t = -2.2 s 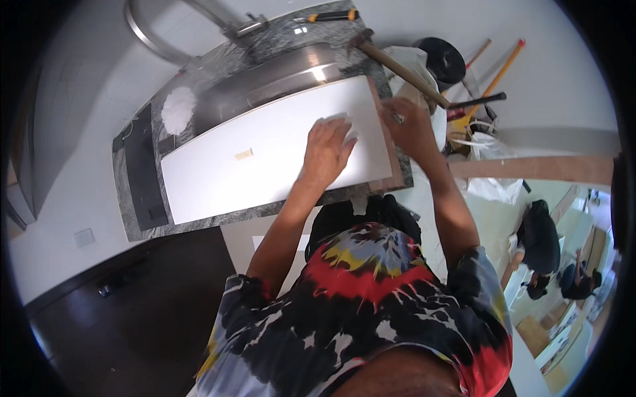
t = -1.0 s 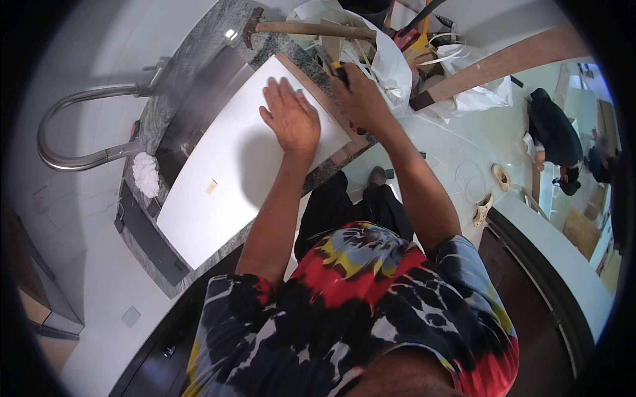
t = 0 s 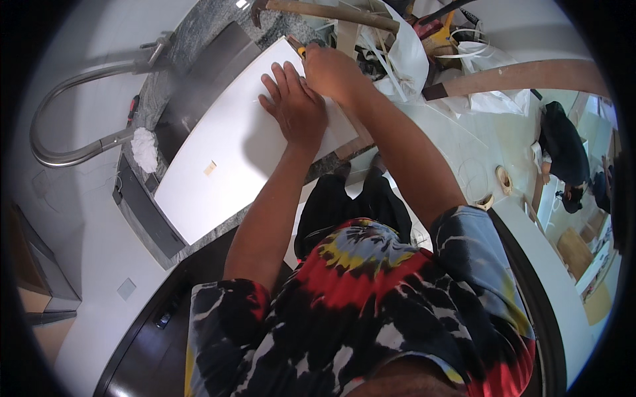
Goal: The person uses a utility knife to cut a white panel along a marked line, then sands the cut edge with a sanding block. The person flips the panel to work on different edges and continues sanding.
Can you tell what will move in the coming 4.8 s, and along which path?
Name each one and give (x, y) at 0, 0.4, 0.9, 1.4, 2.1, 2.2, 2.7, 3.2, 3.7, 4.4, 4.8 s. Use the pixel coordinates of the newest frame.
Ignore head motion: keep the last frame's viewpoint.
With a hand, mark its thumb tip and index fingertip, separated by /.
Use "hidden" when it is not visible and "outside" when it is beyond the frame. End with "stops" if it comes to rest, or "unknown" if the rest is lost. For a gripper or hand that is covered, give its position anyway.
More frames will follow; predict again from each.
yellow and black utility knife: (304, 55) (331, 92) (375, 159) (382, 153) (304, 62) (304, 59) (349, 119) (377, 163) (313, 61) (320, 76) (364, 145)
right hand: (308, 70)/(315, 61) (336, 102)/(337, 97) (372, 167)/(381, 166) (377, 156)/(387, 152) (304, 78)/(314, 67) (305, 77)/(314, 66) (355, 128)/(357, 122) (379, 170)/(384, 166) (311, 77)/(325, 67) (321, 88)/(328, 83) (370, 152)/(372, 145)

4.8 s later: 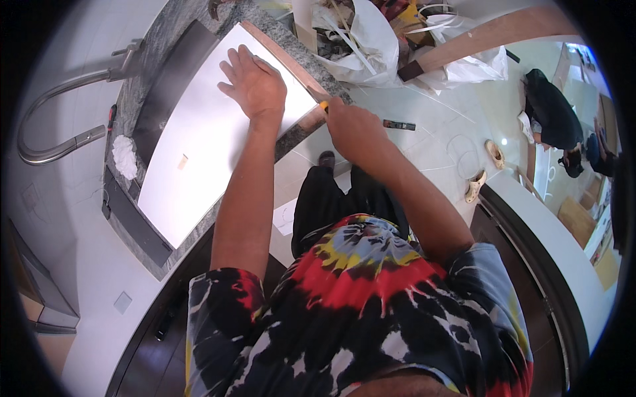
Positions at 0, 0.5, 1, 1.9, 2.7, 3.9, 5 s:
white panel: (209, 131) (207, 126) (206, 131) (209, 132) (208, 130) (213, 122) (222, 127)
yellow and black utility knife: (326, 107) (343, 125) (268, 38) (328, 110) (318, 91) (319, 79) (349, 100)
left hand: (258, 60)/(243, 49) (260, 59)/(245, 45) (261, 63)/(243, 50) (258, 58)/(243, 46) (257, 59)/(244, 49) (250, 58)/(236, 46) (227, 41)/(220, 62)
right hand: (337, 119)/(339, 112) (346, 137)/(356, 135) (271, 53)/(282, 47) (339, 122)/(343, 117) (319, 99)/(329, 96) (323, 94)/(326, 86) (338, 110)/(350, 96)

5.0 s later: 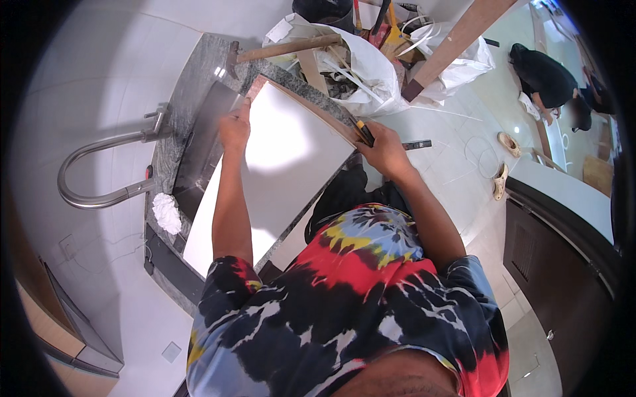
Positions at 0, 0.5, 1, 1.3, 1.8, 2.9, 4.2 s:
yellow and black utility knife: (365, 133) (362, 138) (355, 115) (301, 87) (314, 98) (277, 94) (279, 94)
left hand: (247, 99)/(245, 120) (238, 100)/(234, 119) (258, 103)/(248, 98) (260, 106)/(242, 104) (249, 108)/(237, 110) (274, 115)/(258, 107) (276, 118)/(260, 109)
right hand: (358, 144)/(364, 129) (353, 145)/(359, 133) (347, 122)/(355, 119) (302, 97)/(311, 94) (319, 112)/(322, 103) (283, 107)/(286, 95) (283, 101)/(290, 97)

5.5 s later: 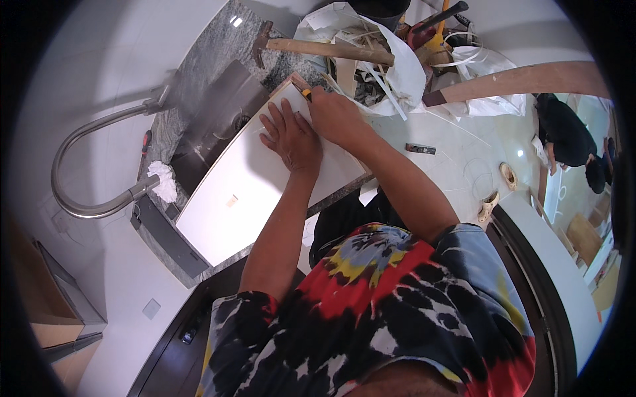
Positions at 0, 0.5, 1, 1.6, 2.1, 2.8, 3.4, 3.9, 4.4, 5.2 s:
yellow and black utility knife: (308, 95) (316, 104) (310, 93) (312, 99) (342, 114) (369, 129) (351, 113) (310, 91) (309, 90) (335, 117)
left hand: (299, 118)/(284, 103) (298, 116)/(283, 100) (298, 115)/(283, 101) (301, 116)/(285, 100) (287, 112)/(271, 100) (286, 99)/(269, 87) (299, 96)/(281, 82) (305, 108)/(285, 94) (306, 109)/(286, 93) (301, 106)/(284, 92)
right hand: (315, 109)/(320, 103) (326, 118)/(327, 112) (318, 105)/(320, 99) (320, 111)/(321, 105) (343, 130)/(352, 121) (364, 135)/(370, 132) (347, 119)/(354, 113) (306, 107)/(321, 97) (308, 107)/(321, 96) (338, 131)/(346, 123)

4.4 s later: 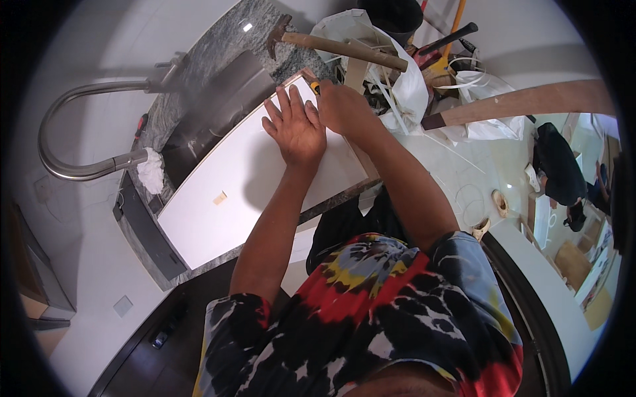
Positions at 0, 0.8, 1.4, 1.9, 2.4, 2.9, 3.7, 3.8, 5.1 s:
white panel: (255, 177) (252, 179) (254, 176) (258, 166) (241, 178) (244, 192) (271, 194) (271, 195) (258, 175)
yellow and black utility knife: (317, 88) (340, 119) (368, 134) (356, 125) (333, 101) (318, 75) (364, 111) (364, 112) (342, 99)
left hand: (311, 107)/(292, 89) (306, 104)/(291, 88) (270, 75)/(265, 73) (279, 64)/(263, 81) (255, 56)/(256, 72) (257, 60)/(256, 77) (284, 74)/(272, 96) (286, 74)/(275, 96) (276, 77)/(269, 80)
right hand: (314, 104)/(328, 96) (341, 133)/(350, 127) (355, 147)/(367, 134) (356, 137)/(362, 129) (317, 104)/(322, 106) (289, 78)/(294, 75) (337, 121)/(333, 116) (342, 126)/(338, 123) (340, 108)/(346, 108)

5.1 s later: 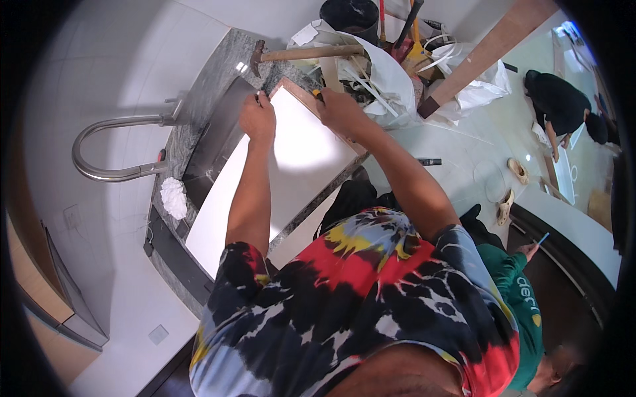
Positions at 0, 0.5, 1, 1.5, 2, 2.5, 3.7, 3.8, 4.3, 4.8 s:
white panel: (266, 181) (262, 182) (261, 179) (261, 179) (264, 181) (262, 181) (265, 191) (263, 191) (261, 196) (251, 209)
yellow and black utility knife: (319, 96) (293, 98) (290, 95) (327, 128) (355, 161) (369, 173) (389, 148) (411, 144) (389, 154) (393, 135)
left hand: (263, 93)/(260, 99) (285, 113)/(272, 103) (284, 112)/(272, 103) (284, 111)/(272, 101) (278, 111)/(270, 100) (279, 108)/(270, 98) (335, 196)/(306, 164) (333, 196)/(307, 163) (325, 195)/(315, 174) (294, 214)/(292, 189)
right hand: (318, 103)/(326, 103) (291, 109)/(302, 103) (293, 109)/(300, 106) (337, 136)/(337, 132) (366, 169)/(367, 166) (378, 186)/(380, 183) (377, 156)/(388, 145) (396, 147)/(410, 141) (372, 158)/(380, 149) (378, 136)/(384, 138)

